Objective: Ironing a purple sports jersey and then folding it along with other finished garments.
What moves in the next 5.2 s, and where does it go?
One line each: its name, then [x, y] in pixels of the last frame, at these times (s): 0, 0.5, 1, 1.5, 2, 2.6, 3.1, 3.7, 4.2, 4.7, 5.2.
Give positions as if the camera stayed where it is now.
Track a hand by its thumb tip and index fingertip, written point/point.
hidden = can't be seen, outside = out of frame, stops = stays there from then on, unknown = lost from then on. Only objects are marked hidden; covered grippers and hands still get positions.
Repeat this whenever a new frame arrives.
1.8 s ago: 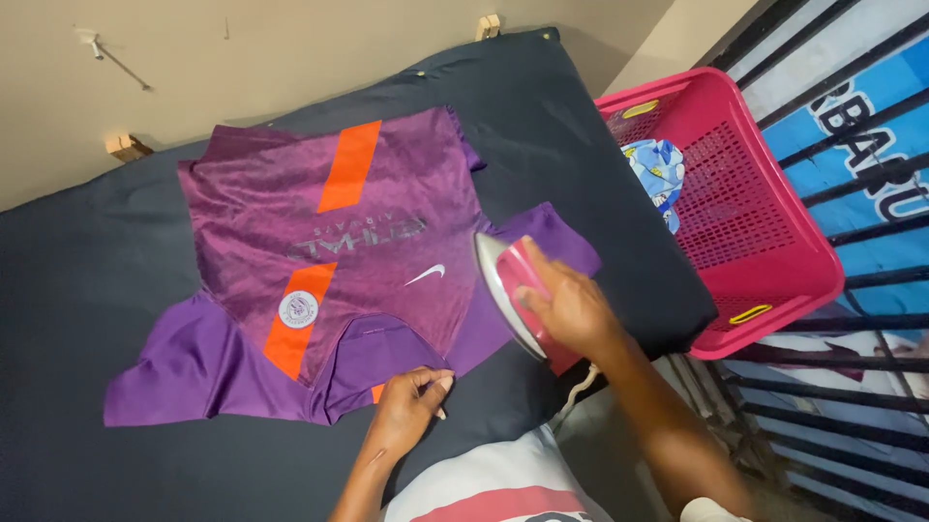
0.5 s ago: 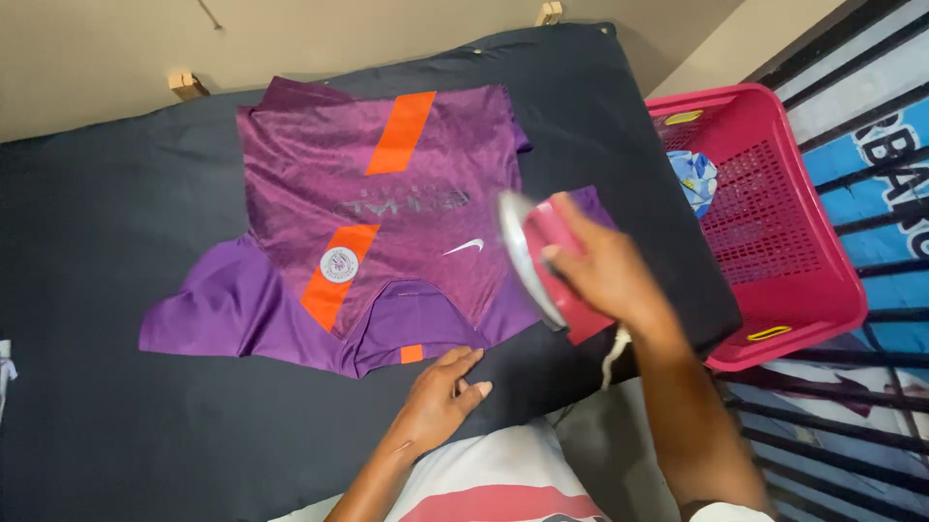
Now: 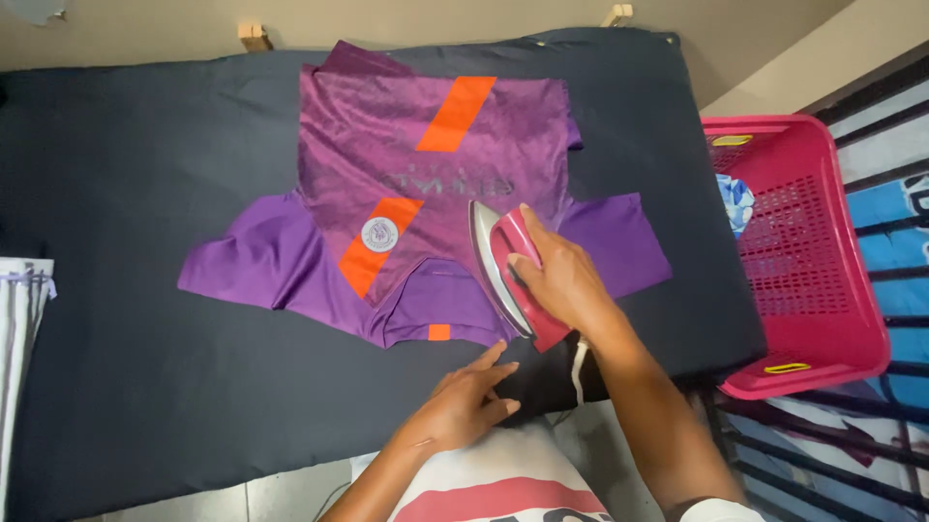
pink clothes iron: [517, 277] [459, 308] [402, 303] [363, 351] [246, 289] [162, 252] [162, 207] [41, 195] [79, 212] [53, 230] [156, 334]
purple sports jersey with orange stripe: [433, 200] [433, 200] [433, 200] [433, 200] [433, 200] [443, 187] stops
left hand: [511, 410]/[511, 368] [415, 370]/[410, 350] [381, 338]/[373, 339] [344, 339]/[323, 340] [211, 260]/[152, 249] [297, 216]/[283, 180] [278, 206]/[266, 201] [206, 213]/[160, 209] [185, 263]/[157, 243] [163, 268]/[136, 247] [167, 265]/[145, 242]
right hand: [514, 262]/[527, 206] [502, 272]/[500, 214] [443, 246]/[435, 184] [441, 282]/[420, 225] [349, 240]/[349, 173] [358, 288]/[331, 236] [362, 283]/[341, 228] [340, 256]/[326, 194] [247, 227]/[237, 160] [222, 249]/[197, 183] [276, 342]/[235, 280]

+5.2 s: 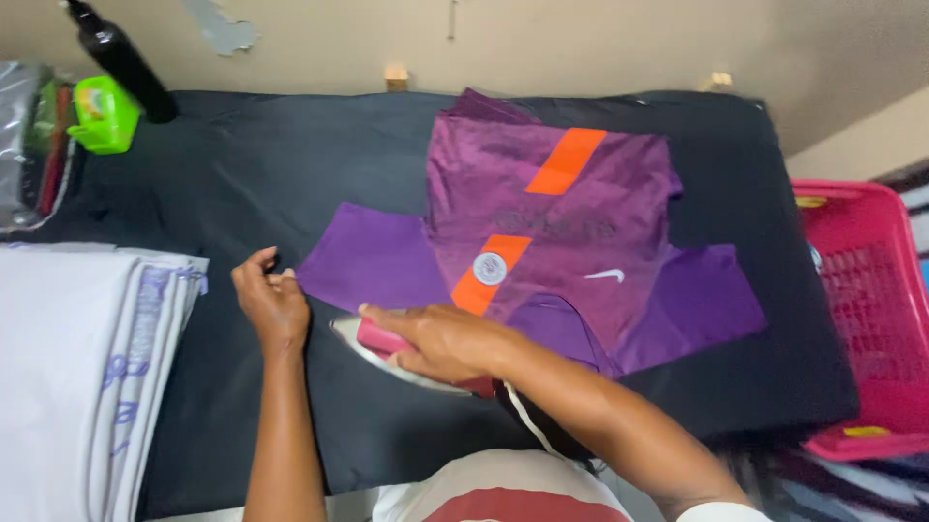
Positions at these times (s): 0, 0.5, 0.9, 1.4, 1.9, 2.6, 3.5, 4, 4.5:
pink clothes iron: [404, 355] [603, 385] [814, 377] [813, 362] [835, 362] stops
purple sports jersey with orange stripe: [544, 235] [541, 246] [544, 246] [550, 250] [556, 241] [594, 250] [584, 362] [526, 299] [483, 275]
left hand: [288, 274]/[276, 253] [277, 278]/[270, 259] [292, 277]/[279, 267] [310, 298]/[286, 265] [327, 292]/[331, 278] [445, 284]/[472, 228] [228, 261]/[209, 245] [226, 157]/[223, 139] [327, 142]/[319, 149]
right hand: [394, 363]/[364, 300] [587, 383]/[583, 312] [811, 353]/[836, 318] [782, 331]/[827, 301] [443, 355]/[458, 314] [723, 370]/[708, 349] unknown

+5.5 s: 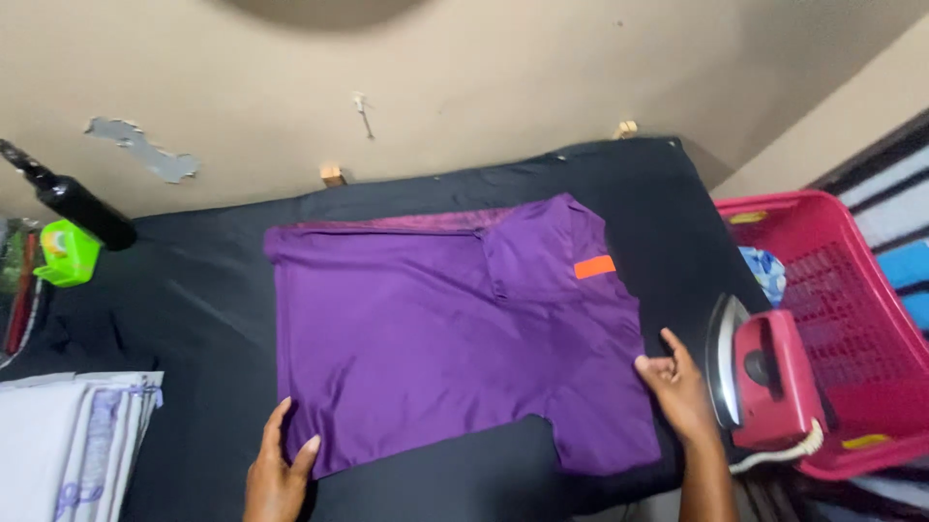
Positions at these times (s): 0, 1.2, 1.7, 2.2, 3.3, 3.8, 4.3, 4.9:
purple sports jersey with orange stripe: [457, 336] [438, 375] [440, 375] [436, 377] [448, 354] [443, 340] [443, 344] [445, 326]
left hand: [315, 437]/[280, 399] outside/[290, 512] unknown
right hand: [642, 359]/[667, 333] outside/[639, 504] [672, 459]/[672, 452] [555, 306]/[581, 300] [588, 235]/[594, 208] [653, 449]/[697, 434] outside/[666, 502] [669, 304]/[656, 293]

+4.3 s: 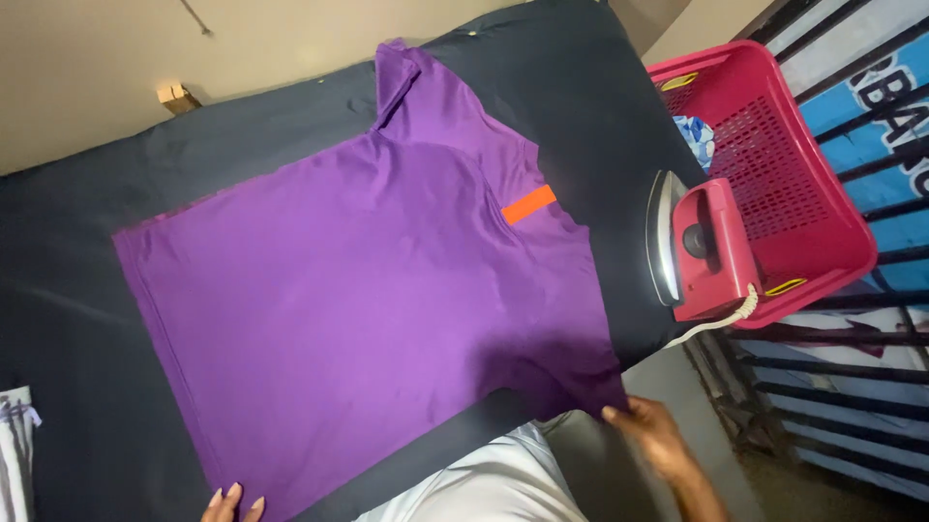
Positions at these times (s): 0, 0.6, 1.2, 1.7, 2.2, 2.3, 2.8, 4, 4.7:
purple sports jersey with orange stripe: [380, 283] [370, 265] [365, 270] [369, 277] [373, 274] [370, 272] [355, 286] [377, 278] [373, 277]
left hand: [274, 500]/[272, 481] [163, 451]/[175, 451] [185, 453]/[120, 418] [175, 445]/[112, 413] [178, 450]/[116, 425] [172, 440]/[114, 419] [452, 249]/[450, 204] [177, 255]/[162, 209] [127, 265]/[105, 267]
right hand: [612, 415]/[613, 388] [591, 198]/[578, 188] [571, 262]/[574, 266] [575, 277]/[581, 285] [579, 270]/[587, 269] [573, 252]/[579, 245] [480, 178]/[481, 145] [449, 104]/[453, 85] [443, 81]/[450, 77]

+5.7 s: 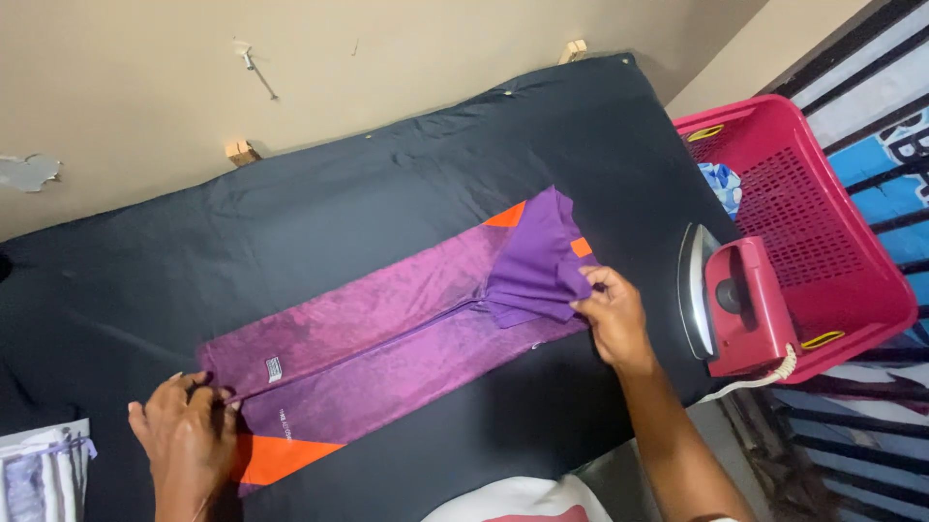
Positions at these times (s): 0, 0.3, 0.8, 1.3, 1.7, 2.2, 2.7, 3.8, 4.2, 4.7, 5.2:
purple sports jersey with orange stripe: [406, 336] [420, 334] [421, 334] [418, 332] [417, 332] [418, 337] [410, 335] [425, 331] [434, 325] [434, 326] [487, 305]
left hand: [232, 406]/[221, 398] [279, 394]/[259, 360] [517, 346]/[534, 320] [537, 322]/[546, 295] [537, 307]/[539, 277] [519, 297]/[518, 285] [489, 286]/[477, 252] [251, 381]/[191, 386] [252, 384]/[242, 391] [230, 393]/[190, 350] [368, 294]/[343, 232]
right hand: [574, 303]/[580, 283] [577, 321]/[588, 286] [581, 297]/[593, 270] [604, 311]/[599, 279] [593, 298]/[592, 265] [588, 253]/[597, 242] [557, 254]/[557, 211] [456, 275]/[464, 234] [354, 346]/[362, 292] [349, 344]/[359, 287] [438, 272]/[418, 248]

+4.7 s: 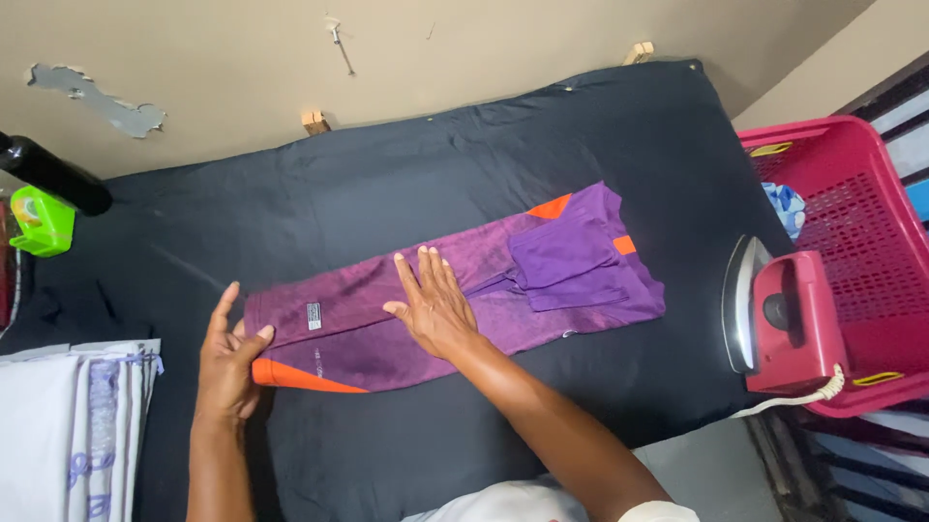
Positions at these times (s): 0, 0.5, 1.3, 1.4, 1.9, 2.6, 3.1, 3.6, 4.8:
purple sports jersey with orange stripe: [467, 302] [529, 277] [543, 274] [544, 270] [553, 267] [549, 267] [549, 267] [549, 267] [525, 302]
left hand: [273, 332]/[242, 287] [417, 248]/[401, 187] [456, 243]/[448, 220] [455, 243]/[446, 223] [534, 343]/[521, 284] [500, 352]/[492, 331] [500, 268]/[477, 235] [461, 360]/[476, 308] [431, 347]/[447, 339]
right hand: [385, 304]/[402, 253] [480, 247]/[462, 224] [588, 214]/[590, 194] [592, 215]/[596, 191] [607, 260]/[609, 204] [629, 256]/[631, 213] [577, 240]/[581, 210] [617, 324]/[599, 260] [596, 269]/[588, 257]

